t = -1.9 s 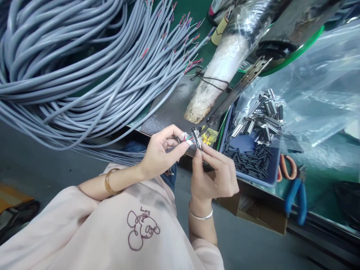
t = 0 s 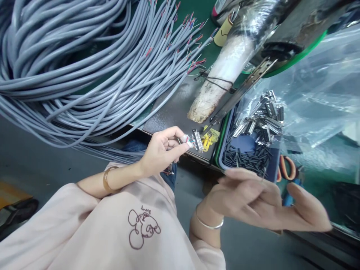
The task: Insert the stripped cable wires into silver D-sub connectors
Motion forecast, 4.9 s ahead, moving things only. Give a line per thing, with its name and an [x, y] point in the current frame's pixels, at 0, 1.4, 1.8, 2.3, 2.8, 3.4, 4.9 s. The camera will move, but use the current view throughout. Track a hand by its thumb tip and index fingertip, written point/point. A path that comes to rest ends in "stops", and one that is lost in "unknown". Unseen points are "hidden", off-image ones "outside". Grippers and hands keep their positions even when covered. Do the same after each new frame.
silver D-sub connector: [197, 140] [199, 135] [200, 134] [202, 134] [200, 146] [194, 140] [204, 148]
gray cable with stripped wires: [179, 141] [182, 140] [181, 141] [182, 140] [180, 154] [176, 141] [184, 143]
thin solder wire: [265, 154] hidden hidden hidden hidden hidden [237, 147]
left hand: [195, 147]/[183, 145] [196, 145]/[188, 142] [195, 144]/[188, 142] [198, 145]/[188, 140] [195, 159]/[191, 156] [191, 148]/[178, 144] [198, 152]/[188, 148]
right hand: [252, 177]/[281, 185] [198, 147]/[200, 153] [197, 144]/[201, 153] [197, 145]/[201, 153] [197, 153]/[198, 153] [214, 157]/[218, 154] [223, 172]/[216, 183]

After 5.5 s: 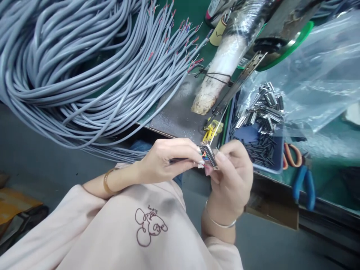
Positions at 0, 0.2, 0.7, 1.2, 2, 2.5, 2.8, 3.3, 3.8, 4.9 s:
silver D-sub connector: [210, 156] [201, 147] [199, 134] [205, 126] [206, 126] [204, 125] [206, 124] [204, 128] [203, 125] [211, 143]
gray cable with stripped wires: [181, 160] [179, 154] [181, 142] [187, 133] [187, 133] [186, 133] [186, 132] [186, 135] [185, 133] [187, 153]
thin solder wire: [217, 130] hidden hidden hidden hidden hidden hidden hidden hidden [240, 145]
left hand: [200, 163]/[199, 170] [195, 157]/[191, 159] [197, 145]/[189, 143] [201, 135]/[194, 135] [203, 134]/[195, 134] [202, 133]/[194, 133] [202, 133]/[195, 132] [200, 135]/[196, 137] [193, 133]/[196, 138] [195, 155]/[199, 149]
right hand: [212, 153]/[213, 162] [229, 154]/[231, 155] [201, 148]/[203, 151] [205, 140]/[208, 144] [205, 140]/[209, 144] [204, 138]/[208, 142] [204, 138]/[208, 141] [203, 141]/[208, 144] [204, 137]/[207, 140] [209, 178]/[214, 171]

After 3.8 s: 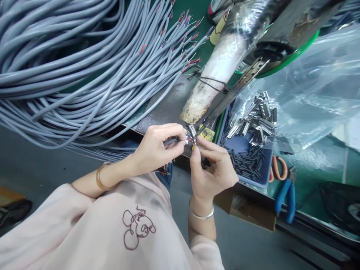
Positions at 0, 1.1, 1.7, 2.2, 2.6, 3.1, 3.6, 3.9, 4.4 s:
silver D-sub connector: [192, 134] [198, 155] [189, 156] [188, 151] [190, 149] [190, 156] [191, 163] [191, 157] [189, 151]
gray cable with stripped wires: [172, 142] [172, 163] [166, 157] [166, 154] [166, 156] [167, 163] [167, 166] [165, 162] [167, 152]
small black sleeve tube: hidden hidden hidden hidden [195, 162] [180, 162] [184, 175] [185, 166] [183, 159]
left hand: [180, 142]/[183, 149] [180, 166]/[185, 160] [179, 168]/[179, 158] [183, 165]/[180, 161] [183, 162]/[184, 162] [174, 171]/[178, 161] [181, 178]/[178, 173] [181, 169]/[174, 166] [181, 163]/[169, 156]
right hand: [192, 148]/[194, 151] [192, 193]/[198, 187] [228, 148]/[229, 155] unknown

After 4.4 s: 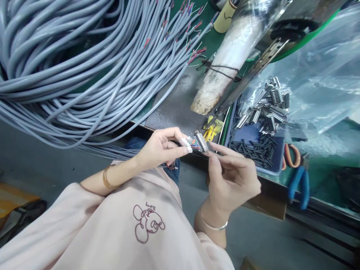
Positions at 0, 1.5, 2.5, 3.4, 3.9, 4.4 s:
silver D-sub connector: [201, 142] [204, 127] [203, 125] [203, 125] [200, 126] [206, 123]
gray cable with stripped wires: [179, 145] [181, 134] [180, 134] [180, 135] [179, 136] [182, 133]
left hand: [194, 154]/[181, 148] [193, 133]/[189, 135] [195, 134]/[188, 135] [193, 133]/[189, 135] [190, 135]/[186, 136] [193, 132]/[190, 133]
right hand: [207, 154]/[214, 159] [205, 144]/[208, 149] [202, 138]/[204, 145] [200, 135]/[204, 144] [200, 137]/[204, 143] [204, 135]/[208, 139]

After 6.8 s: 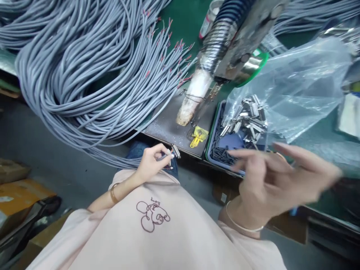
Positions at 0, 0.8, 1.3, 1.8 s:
silver D-sub connector: [176, 151] [184, 136] stops
gray cable with stripped wires: [162, 157] [168, 141] stops
left hand: [173, 158]/[167, 160] [181, 141]/[174, 144] [181, 137]/[175, 139] [181, 138]/[175, 140]

